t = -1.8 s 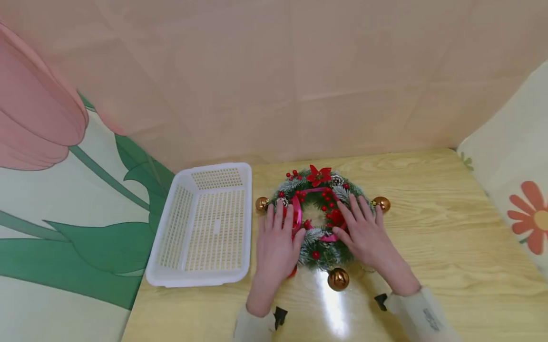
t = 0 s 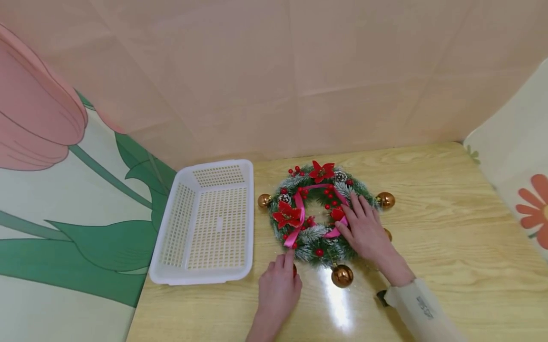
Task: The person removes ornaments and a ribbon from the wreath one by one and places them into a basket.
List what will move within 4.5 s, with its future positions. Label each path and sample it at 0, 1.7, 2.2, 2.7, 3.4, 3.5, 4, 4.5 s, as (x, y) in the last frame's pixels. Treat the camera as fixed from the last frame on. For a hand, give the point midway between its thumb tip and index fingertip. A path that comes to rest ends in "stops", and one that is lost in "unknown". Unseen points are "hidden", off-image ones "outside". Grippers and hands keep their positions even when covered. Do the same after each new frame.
red ball ornament: (292, 269) hidden hidden (277, 243) (287, 258) (290, 261) (276, 250) (208, 204)
left hand: (304, 263) (285, 221) (288, 226) (301, 245) (309, 265) (311, 268) (297, 255) (226, 209)

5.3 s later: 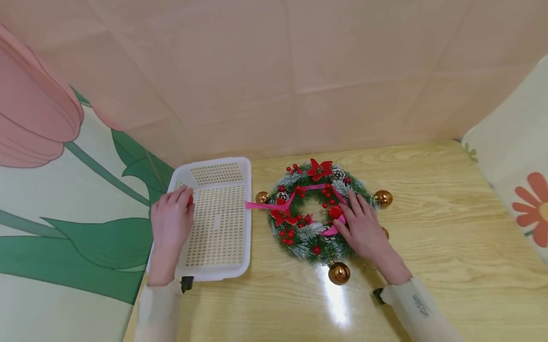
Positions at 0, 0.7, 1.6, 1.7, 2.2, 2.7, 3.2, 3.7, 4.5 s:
red ball ornament: (188, 200) hidden (229, 194) (228, 194) stops
gold ball ornament: (262, 198) (262, 198) (262, 198) (262, 198) hidden hidden hidden hidden (255, 186)
left hand: (200, 195) (228, 186) (245, 186) (250, 182) (280, 192) (281, 190) (280, 190) (280, 192) (263, 186)

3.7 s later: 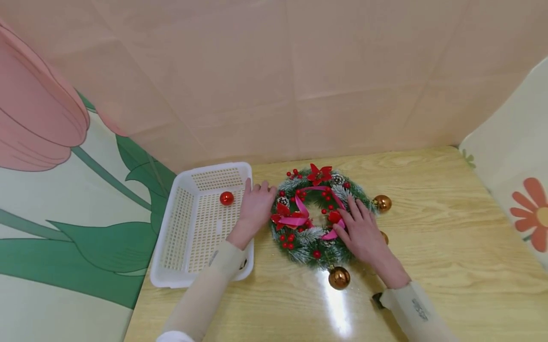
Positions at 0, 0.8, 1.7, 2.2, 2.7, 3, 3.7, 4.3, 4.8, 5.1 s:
gold ball ornament: hidden (256, 192) hidden hidden hidden (213, 207) stops
gold ball ornament: (339, 277) (339, 277) (339, 277) (339, 277) (339, 277) (339, 277) (339, 277) (340, 277) (339, 272) (334, 265)
left hand: (280, 197) (264, 192) (221, 204) (220, 204) (230, 192) (265, 202) (353, 273) (356, 287) (356, 281) (355, 274)

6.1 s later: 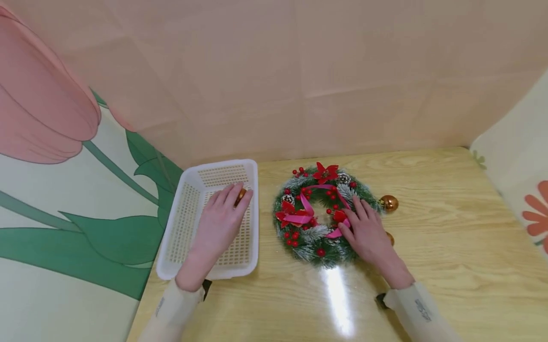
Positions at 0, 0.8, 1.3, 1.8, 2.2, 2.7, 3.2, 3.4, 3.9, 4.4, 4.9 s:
gold ball ornament: (240, 197) (236, 203) (239, 215) (239, 217) (242, 211) stops
left hand: (255, 198) (250, 207) (253, 217) (252, 220) (249, 214) (247, 207) (230, 232) (201, 233) (189, 235) (197, 236) (201, 235)

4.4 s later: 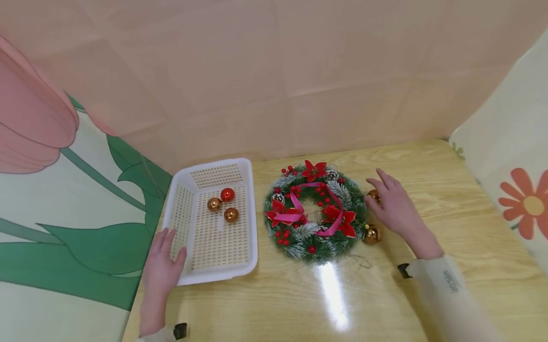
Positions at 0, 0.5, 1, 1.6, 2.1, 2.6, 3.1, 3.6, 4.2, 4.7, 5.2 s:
gold ball ornament: (374, 198) (375, 197) (376, 193) (360, 182) (302, 196) (242, 234) (220, 244) (213, 247) hidden hidden (221, 258)
right hand: (375, 191) (382, 197) (382, 194) (365, 185) (306, 196) (248, 236) (229, 248) (222, 249) (226, 247) (233, 247) (233, 240)

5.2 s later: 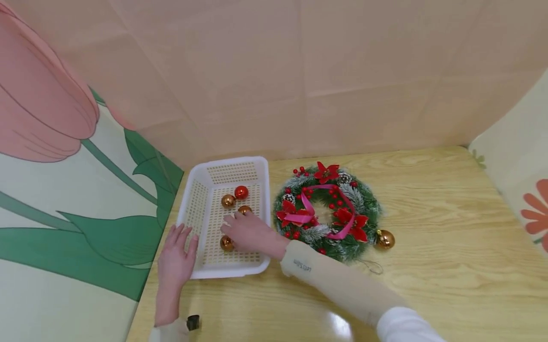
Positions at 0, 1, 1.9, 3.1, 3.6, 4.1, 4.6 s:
gold ball ornament: (384, 239) hidden (385, 239) (339, 220) (286, 225) (251, 230) (237, 229)
right hand: (242, 238) (378, 222) (392, 240) (345, 220) (293, 225) (259, 230) (248, 230)

